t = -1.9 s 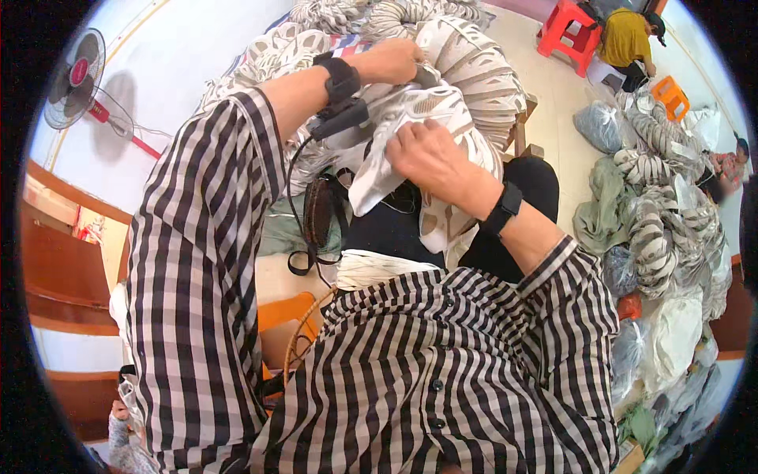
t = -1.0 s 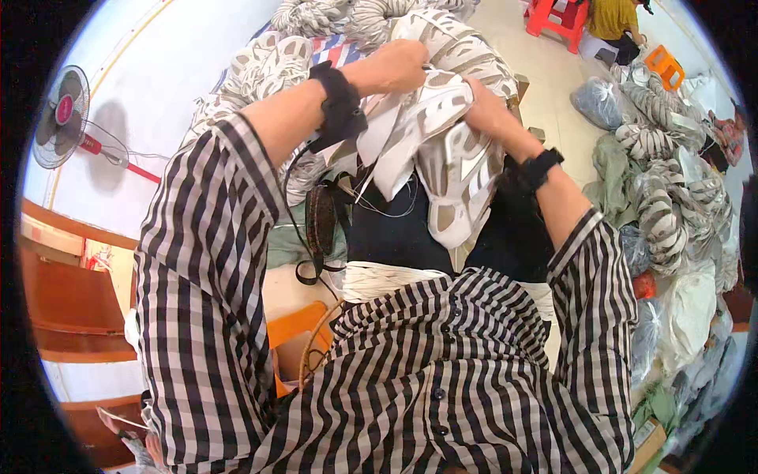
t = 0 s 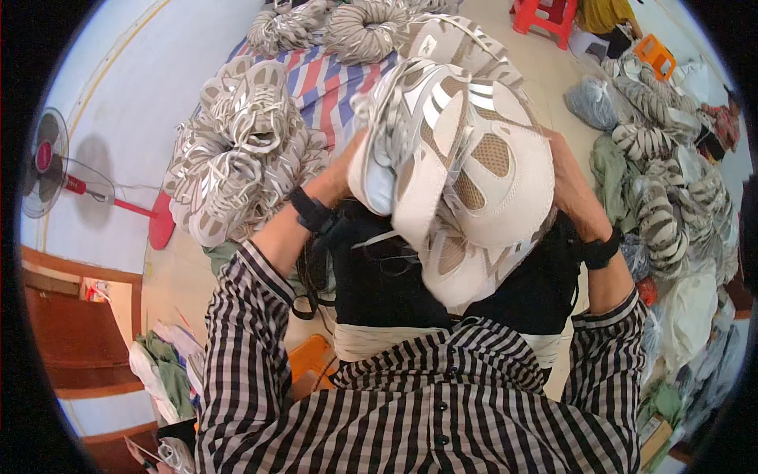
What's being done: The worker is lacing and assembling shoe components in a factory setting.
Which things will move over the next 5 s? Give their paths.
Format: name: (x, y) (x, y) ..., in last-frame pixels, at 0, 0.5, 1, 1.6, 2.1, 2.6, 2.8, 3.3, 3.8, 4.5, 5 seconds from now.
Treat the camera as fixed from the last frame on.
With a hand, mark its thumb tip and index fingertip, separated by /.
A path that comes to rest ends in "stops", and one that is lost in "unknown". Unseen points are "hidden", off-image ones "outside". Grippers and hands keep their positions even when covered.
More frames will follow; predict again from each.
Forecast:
bundle of beige and white shoe uppers: (450, 142) (435, 150) (429, 155) (423, 151) (435, 113) (411, 140) (422, 126) (420, 143) (418, 145) (412, 145) (420, 163)
left hand: (377, 129)/(392, 127) (398, 74)/(395, 44) (352, 114)/(384, 97) (397, 108)/(393, 89) (490, 185)/(481, 142) (521, 296)/(542, 255) (461, 214)/(474, 163) (315, 143)/(331, 113) (333, 127)/(372, 97) (336, 51)/(337, 41) (363, 109)/(374, 91)
right hand: (507, 161)/(494, 123) (473, 157)/(454, 120) (469, 144)/(461, 133) (473, 166)/(454, 149) (449, 142)/(456, 132) (442, 133)/(447, 133) (449, 139)/(446, 136) (457, 146)/(447, 140) (421, 134)/(421, 105) (421, 122)/(429, 125) (430, 138)/(430, 132)

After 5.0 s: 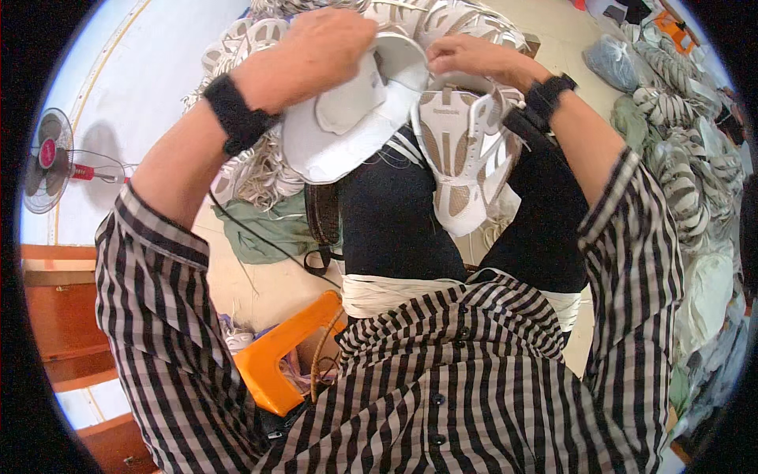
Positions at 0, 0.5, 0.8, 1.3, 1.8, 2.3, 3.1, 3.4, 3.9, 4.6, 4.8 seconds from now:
bundle of beige and white shoe uppers: (426, 101) (427, 98) (429, 95) (438, 101) (383, 214) (456, 152) (462, 126) (451, 124) (464, 123) (454, 135) (438, 139)
left hand: (358, 43)/(369, 25) (426, 111)/(409, 100) (415, 83)/(415, 88) (394, 33)/(412, 34) (209, 228)/(235, 165) outside/(457, 6) (506, 44)/(472, 2) (476, 67)/(450, 12) (526, 87)/(520, 40) (474, 89)/(471, 35) (419, 169)/(424, 113)
right hand: (438, 77)/(437, 72) (509, 124)/(503, 121) (503, 124)/(498, 130) (536, 120)/(510, 120) (608, 293)/(567, 311) (588, 157)/(554, 153) (614, 61)/(586, 33) (570, 54)/(545, 24) (587, 70)/(567, 43) (566, 58)/(541, 46) (630, 100)/(616, 75)

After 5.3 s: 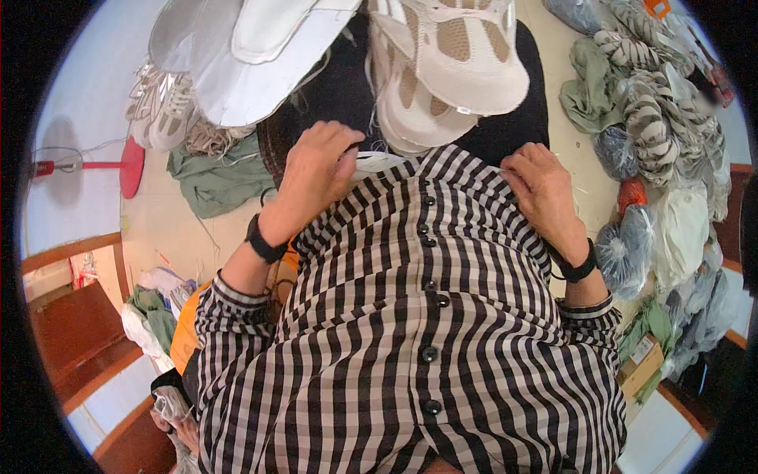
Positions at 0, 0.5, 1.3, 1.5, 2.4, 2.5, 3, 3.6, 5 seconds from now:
bundle of beige and white shoe uppers: (397, 41) (397, 41) (397, 41) (397, 41) (397, 41) (397, 41) (397, 41) (397, 41) (400, 19)
white shoelace: hidden (372, 160) (431, 182) (308, 83) (330, 64) (342, 85) (399, 248) (414, 230) (431, 223)
left hand: (351, 155)/(358, 141) (353, 153)/(349, 150) (300, 186)/(278, 168) (149, 144)/(138, 134) (60, 263)/(62, 257) (62, 267)/(66, 264) (81, 315)/(88, 319) (77, 220)/(79, 217) (463, 57)/outside
right hand: (509, 175)/(509, 167) (505, 174)/(504, 166) (546, 233)/(527, 222) (641, 233)/(649, 205) (684, 113)/(682, 101) (681, 119)/(680, 107) (689, 163)/(689, 157) (680, 113)/(674, 103) (494, 34)/(491, 17)

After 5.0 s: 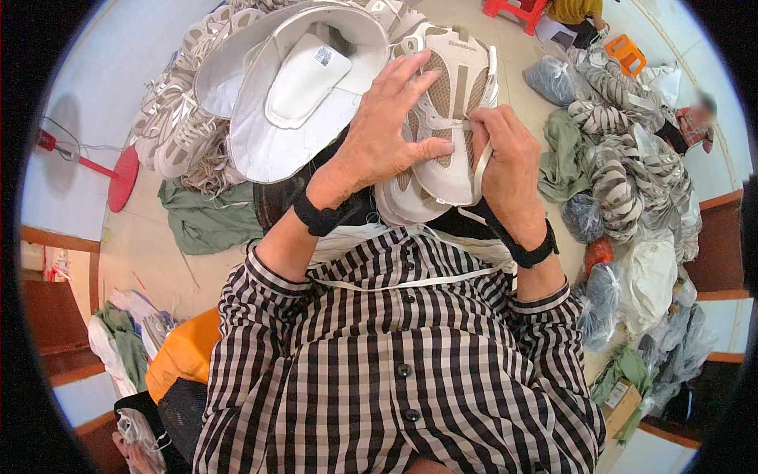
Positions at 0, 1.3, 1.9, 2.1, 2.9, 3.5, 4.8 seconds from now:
white shoelace: (415, 283) (416, 285) (418, 283) (468, 224) (453, 112) stops
left hand: (450, 148)/(437, 71) (435, 116)/(433, 93) (428, 110)/(422, 99) (237, 121)/(233, 109) (105, 255)/(104, 259) (360, 163)/(371, 122) (87, 249)/(91, 254)
right hand: (477, 131)/(476, 117) (471, 118)/(478, 112) (475, 100)/(473, 110) (514, 89)/(489, 121) (636, 208)/(631, 207) (495, 169)/(501, 141) (652, 288)/(654, 280)

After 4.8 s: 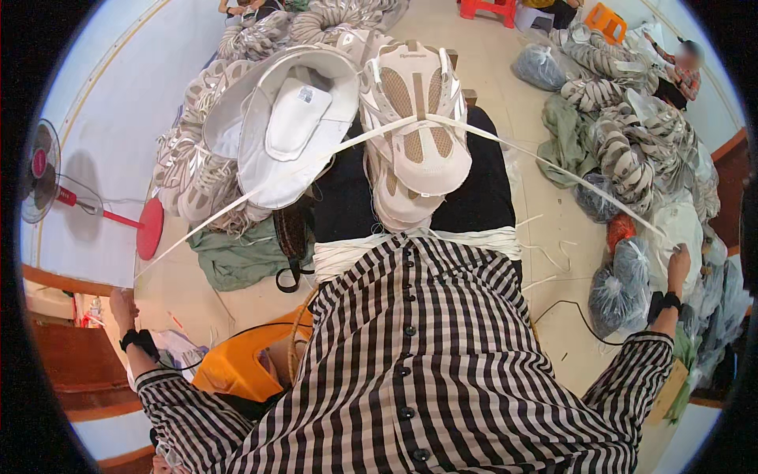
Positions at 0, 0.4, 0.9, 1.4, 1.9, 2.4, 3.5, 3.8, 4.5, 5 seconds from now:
left hand: (121, 289)/(126, 293) (111, 330)/(116, 334) (116, 354)/(114, 357) (93, 322)/(92, 323) (273, 148)/(273, 145) (368, 128)/(375, 129) (380, 125)/(381, 122) (382, 132)/(383, 126) (394, 131)/(393, 114) (397, 128)/(413, 113)
right hand: (676, 252)/(677, 242) (685, 274)/(689, 267) (687, 302)/(691, 299) (629, 175)/(624, 170) (456, 113)/(462, 117) (460, 114)/(464, 119) (456, 115)/(455, 110) (455, 119)/(458, 115) stops

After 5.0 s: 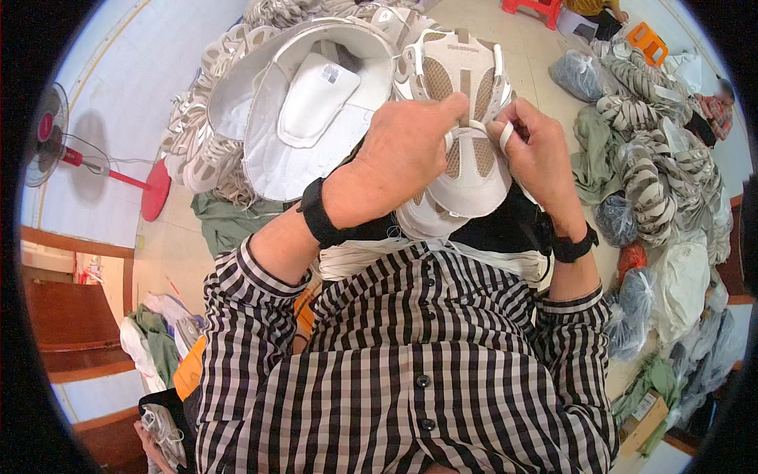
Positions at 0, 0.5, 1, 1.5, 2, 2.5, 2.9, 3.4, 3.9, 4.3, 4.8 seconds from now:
bundle of beige and white shoe uppers: (409, 107) (406, 102) (404, 104) (420, 91) (416, 83) (404, 95) (406, 100) (424, 111) (423, 110) (425, 109) (430, 112)
white shoelace: (465, 124) (464, 126) (462, 129) (457, 128) (443, 131) (452, 131) (453, 129) (469, 145) (469, 143) (474, 143) (479, 142)
left hand: (436, 128)/(457, 114) (436, 129)/(448, 112) (427, 129)/(434, 115) (421, 138)/(431, 120) (401, 146)/(409, 129) (409, 137)/(417, 128) (416, 134)/(419, 126) (434, 145)/(440, 137) (438, 146)/(443, 134) (441, 145)/(448, 133) (450, 140)/(455, 131)
right hand: (496, 127)/(506, 125) (496, 129)/(502, 130) (496, 136)/(497, 135) (481, 129)/(482, 121) (473, 129)/(470, 127) (491, 134)/(487, 123) (482, 108)/(478, 96) (504, 158)/(500, 140) (504, 155)/(501, 132) (510, 158)/(508, 137) (515, 155)/(518, 137)

